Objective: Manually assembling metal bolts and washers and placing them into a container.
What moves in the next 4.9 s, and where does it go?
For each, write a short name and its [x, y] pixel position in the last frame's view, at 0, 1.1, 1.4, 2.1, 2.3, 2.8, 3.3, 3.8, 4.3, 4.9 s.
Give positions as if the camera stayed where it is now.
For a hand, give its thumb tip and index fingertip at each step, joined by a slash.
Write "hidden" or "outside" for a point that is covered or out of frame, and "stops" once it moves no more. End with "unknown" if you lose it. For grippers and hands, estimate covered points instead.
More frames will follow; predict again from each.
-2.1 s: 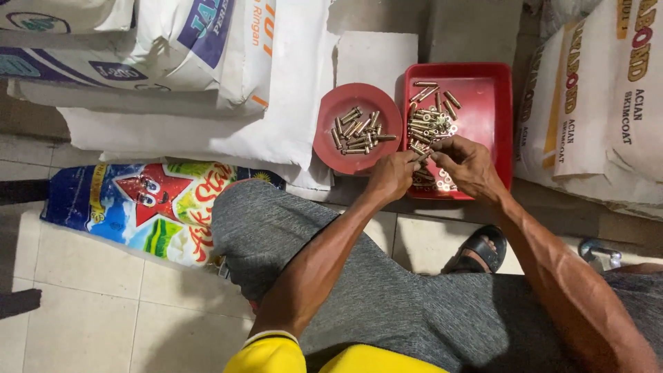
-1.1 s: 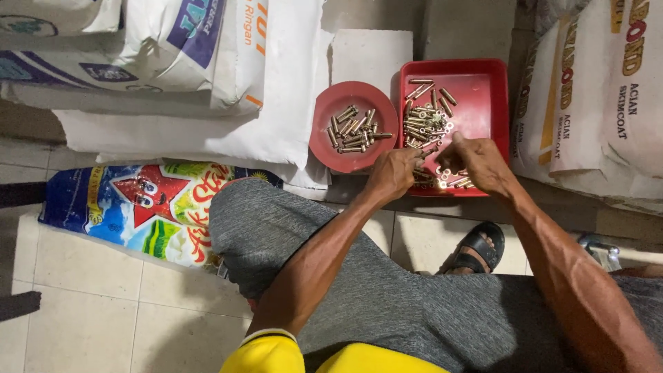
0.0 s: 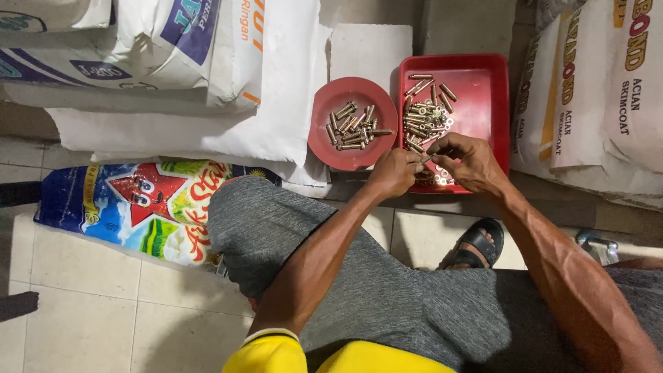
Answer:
left hand: [421, 171]/[421, 168] [420, 174]/[421, 167] [421, 171]/[424, 168] [423, 168]/[429, 163] [427, 162]/[432, 155] [430, 159]/[432, 151] [426, 163]/[429, 157] [425, 164]/[431, 157] [423, 162]/[429, 156] [425, 166]/[428, 164]
right hand: [432, 153]/[431, 144] [443, 168]/[443, 160] [443, 154]/[441, 155] [433, 158]/[442, 151] [440, 150]/[442, 146] [455, 137]/[456, 133] [442, 150]/[434, 142] [438, 146]/[441, 140] [437, 146]/[437, 140] [442, 154]/[442, 154]

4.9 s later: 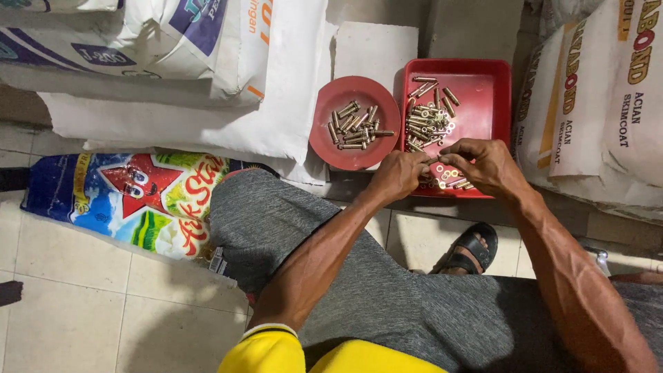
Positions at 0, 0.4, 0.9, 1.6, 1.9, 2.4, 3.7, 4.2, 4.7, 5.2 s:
brass-coloured anchor bolt: [431, 161] [432, 163] [425, 152] [395, 140] [384, 134] hidden hidden hidden hidden hidden
brass-coloured anchor bolt: hidden hidden hidden hidden hidden [433, 148] [422, 152] [427, 154] [425, 155] [418, 156]
small metal nut: [438, 159] [439, 161] [432, 148] [399, 134] hidden hidden hidden hidden hidden hidden
left hand: [425, 169]/[429, 167] [424, 169]/[423, 173] [418, 163]/[418, 164] [398, 149]/[397, 142] [392, 144]/[386, 130] [417, 154]/[417, 137] [420, 160]/[419, 158] [424, 165]/[423, 164] [420, 153]/[420, 157] [416, 166]/[417, 160]
right hand: [443, 158]/[443, 157] [446, 155]/[450, 168] [448, 133]/[435, 149] [438, 140]/[435, 140] [451, 156]/[441, 144] [450, 156]/[449, 149] [440, 174]/[438, 164] [444, 148]/[444, 146] [434, 155]/[428, 148] [447, 164]/[443, 157]

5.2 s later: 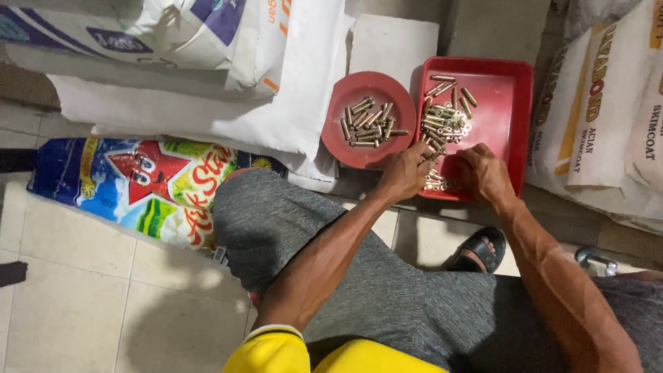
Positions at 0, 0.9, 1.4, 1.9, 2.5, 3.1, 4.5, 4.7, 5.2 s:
brass-coloured anchor bolt: [433, 155] [443, 161] [446, 166] [445, 155] [441, 153] [392, 134] hidden hidden hidden
left hand: [430, 166]/[432, 160] [438, 171]/[442, 164] [439, 176]/[439, 172] [433, 163]/[437, 160] [432, 163]/[432, 158] [401, 137]/[393, 128] [441, 156]/[436, 149] [441, 157]/[432, 151] [446, 158]/[437, 148]
right hand: [461, 165]/[457, 157] [454, 157]/[455, 159] [457, 156]/[470, 181] [468, 140]/[458, 171] [465, 135]/[450, 162] [502, 173]/[499, 167] [468, 180]/[473, 172] [477, 173]/[477, 171] [460, 185]/[467, 170]

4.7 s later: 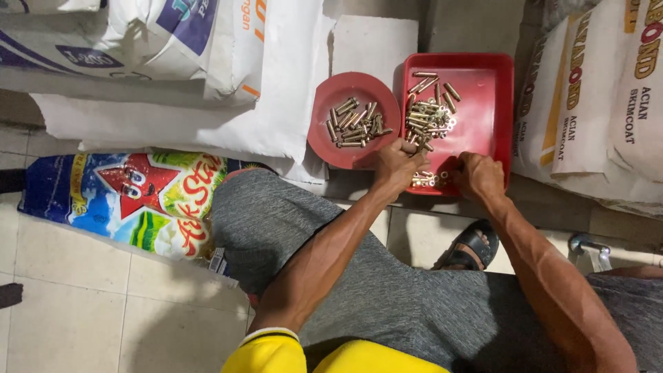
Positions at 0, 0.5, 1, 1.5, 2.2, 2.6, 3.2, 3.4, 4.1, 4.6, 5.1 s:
brass-coloured anchor bolt: [420, 148] [423, 146] [423, 151] [437, 160] [451, 152] [437, 162] [437, 140] [452, 124] [434, 130] [440, 139] [440, 145]
left hand: [426, 152]/[417, 147] [431, 153]/[423, 144] [426, 161]/[426, 151] [439, 165]/[441, 156] [452, 158]/[450, 146] [447, 171]/[440, 159] [442, 150]/[431, 129] [452, 135]/[448, 118] [442, 137]/[430, 128] [431, 147]/[434, 139] [429, 147]/[437, 141]
right hand: [464, 166]/[464, 165] [449, 179]/[456, 164] [448, 175]/[450, 164] [444, 157]/[453, 151] [477, 145]/[478, 145] [452, 178]/[457, 162] [439, 181]/[437, 166] [427, 176]/[428, 167] [406, 179]/[407, 169] [445, 145]/[444, 132] [450, 148]/[447, 137]

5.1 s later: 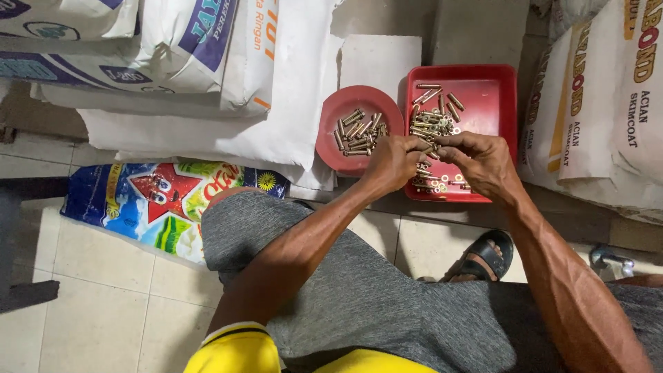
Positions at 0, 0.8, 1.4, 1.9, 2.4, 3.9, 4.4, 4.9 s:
brass-coloured anchor bolt: [431, 149] [431, 151] [428, 158] [430, 155] [423, 146] [417, 147] [399, 141] [383, 134]
left hand: [422, 152]/[430, 146] [423, 157]/[429, 154] [417, 163]/[422, 165] [420, 157]/[425, 157] [418, 155]/[427, 152] [411, 155]/[417, 153] [396, 149]/[401, 147] [392, 141]/[390, 130]
right hand: [439, 152]/[437, 142] [438, 154]/[441, 150] [438, 161]/[440, 160] [450, 135]/[439, 171] [459, 129]/[438, 174] [459, 127]/[432, 148] [455, 129]/[436, 153] [437, 163]/[437, 168]

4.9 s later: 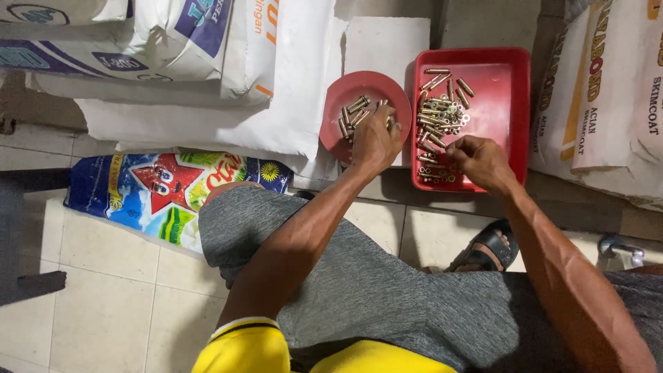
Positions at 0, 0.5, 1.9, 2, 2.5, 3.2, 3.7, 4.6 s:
brass-coloured anchor bolt: hidden hidden [453, 155] [450, 155] [433, 144] [432, 148] [436, 144] [420, 128]
left hand: [400, 129]/[397, 117] [509, 286]/[508, 293] [450, 161]/[450, 156] [450, 163]/[447, 155] [440, 156]/[435, 144] [432, 157]/[431, 148] [435, 153]/[435, 144] [423, 134]/[425, 126]
right hand: [445, 151]/[446, 156] [449, 175]/[445, 163] [459, 146]/[463, 150] [457, 148]/[462, 149] [469, 171]/[473, 164] [441, 145]/[447, 137] [439, 140]/[447, 134] [450, 128]/[445, 109]

